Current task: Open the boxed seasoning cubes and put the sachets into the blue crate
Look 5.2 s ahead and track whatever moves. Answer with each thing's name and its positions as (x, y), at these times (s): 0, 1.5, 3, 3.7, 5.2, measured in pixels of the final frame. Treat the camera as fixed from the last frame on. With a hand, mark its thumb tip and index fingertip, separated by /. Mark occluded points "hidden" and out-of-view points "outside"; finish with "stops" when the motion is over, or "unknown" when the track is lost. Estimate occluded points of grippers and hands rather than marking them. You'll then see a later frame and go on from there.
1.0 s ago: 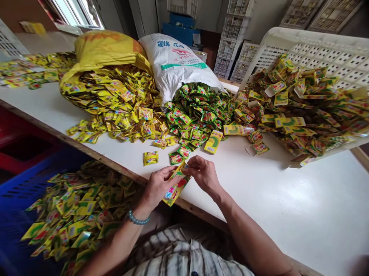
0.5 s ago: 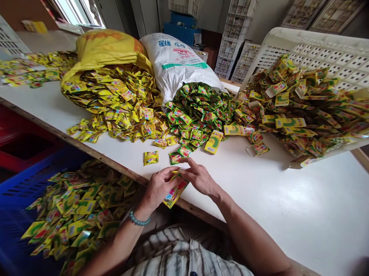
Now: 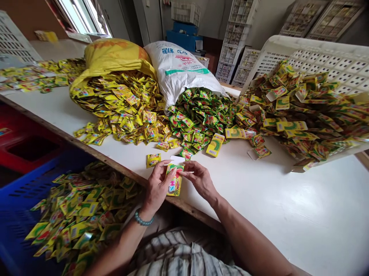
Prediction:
yellow-green seasoning box: (174, 179) (175, 187) hidden hidden hidden
yellow-green seasoning box: (215, 145) (215, 145) (215, 143) (140, 172) hidden
left hand: (175, 170)/(171, 163) (177, 176)/(172, 169) (135, 165)/(130, 161) (149, 169)/(146, 161) unknown
right hand: (181, 173)/(182, 166) (184, 174)/(179, 172) (206, 147)/(216, 141) (168, 184)/(166, 177) unknown

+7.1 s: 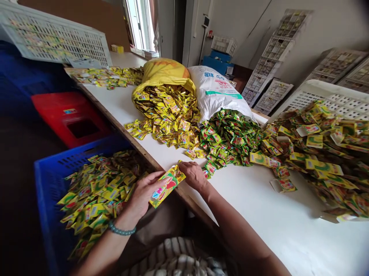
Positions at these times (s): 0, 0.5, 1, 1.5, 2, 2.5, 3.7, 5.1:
yellow-green seasoning box: (164, 189) (179, 188) (200, 195) (206, 197) (203, 194) (206, 191) (206, 188) (203, 197)
green sachet: (205, 175) (206, 177) (218, 185) (222, 187) (217, 180) (215, 178) hidden hidden
yellow sachet: (178, 174) (192, 177) hidden hidden hidden hidden hidden hidden
left hand: (170, 180)/(169, 173) (187, 179)/(184, 173) (209, 189)/(205, 182) (218, 192)/(213, 184) (214, 188)/(208, 179) (214, 186)/(209, 176) (213, 179)/(204, 169) (206, 184)/(204, 179)
right hand: (180, 170)/(176, 170) (208, 182)/(201, 176) (217, 180)/(220, 182) (219, 181)/(220, 183) (215, 181)/(215, 184) (217, 179)/(215, 181) (219, 181)/(214, 176) (216, 186)/(208, 185)

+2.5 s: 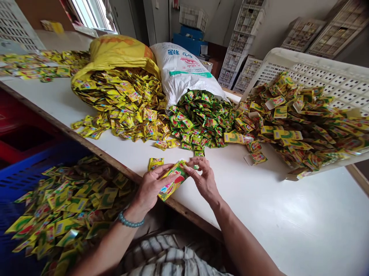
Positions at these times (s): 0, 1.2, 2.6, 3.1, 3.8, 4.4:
green sachet: (184, 158) (184, 158) (184, 158) (184, 158) (184, 158) (193, 165)
left hand: (179, 175)/(177, 166) (177, 168)/(170, 159) (173, 175)/(174, 169) (172, 176)/(173, 171) (172, 171)/(169, 167) (149, 162)/(142, 159)
right hand: (184, 167)/(183, 169) (184, 169)/(181, 164) (182, 174)/(176, 175) (181, 175)/(174, 176) (170, 179)/(169, 166) (198, 168)/(193, 160)

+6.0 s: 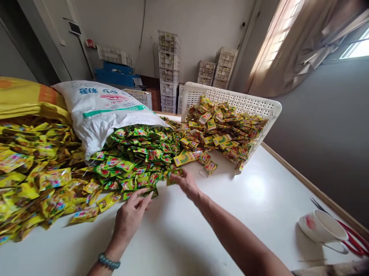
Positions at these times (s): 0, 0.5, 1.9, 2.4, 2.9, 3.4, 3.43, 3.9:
yellow-green seasoning box: (183, 159) hidden (163, 215) (162, 213) (159, 215) (160, 214) (160, 215) (157, 221)
green sachet: (174, 177) hidden (177, 195) hidden hidden hidden hidden hidden
left hand: (152, 194)/(148, 192) (155, 195)/(148, 182) (172, 211)/(170, 201) (169, 207)/(167, 198) (166, 204)/(164, 197) (167, 203)/(164, 195) (167, 204)/(164, 196) (163, 203)/(155, 196)

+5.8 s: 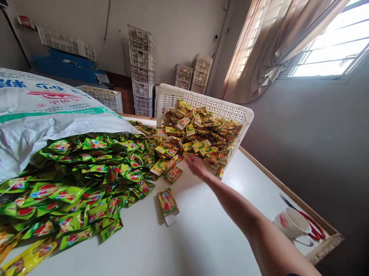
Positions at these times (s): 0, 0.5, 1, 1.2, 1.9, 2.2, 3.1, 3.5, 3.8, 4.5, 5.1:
yellow-green seasoning box: hidden hidden (175, 187) (123, 233) outside outside outside outside outside outside outside

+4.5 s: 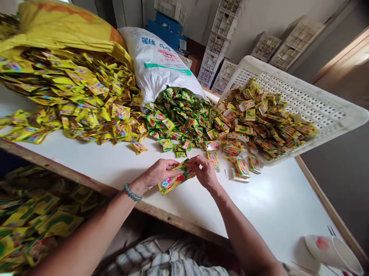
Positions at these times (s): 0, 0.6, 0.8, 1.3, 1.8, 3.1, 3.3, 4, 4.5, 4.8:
yellow-green seasoning box: (172, 181) (179, 179) (180, 180) (179, 182) (179, 181) (178, 174) (181, 169) (179, 174) (172, 172) (136, 185)
left hand: (186, 173)/(186, 170) (192, 172)/(191, 169) (192, 174)/(190, 170) (191, 177)/(190, 172) (191, 174)/(189, 170) (184, 161)/(177, 153) (186, 162)/(182, 156) (185, 163)/(180, 160) (180, 160)/(176, 158) (148, 173)/(145, 169)
right hand: (189, 163)/(187, 166) (194, 164)/(194, 161) (195, 167)/(196, 163) (195, 171)/(192, 166) (192, 167)/(191, 158) (187, 164)/(184, 164) (193, 162)/(195, 153) (190, 163)/(187, 167) (183, 168)/(179, 160) (184, 162)/(182, 154)

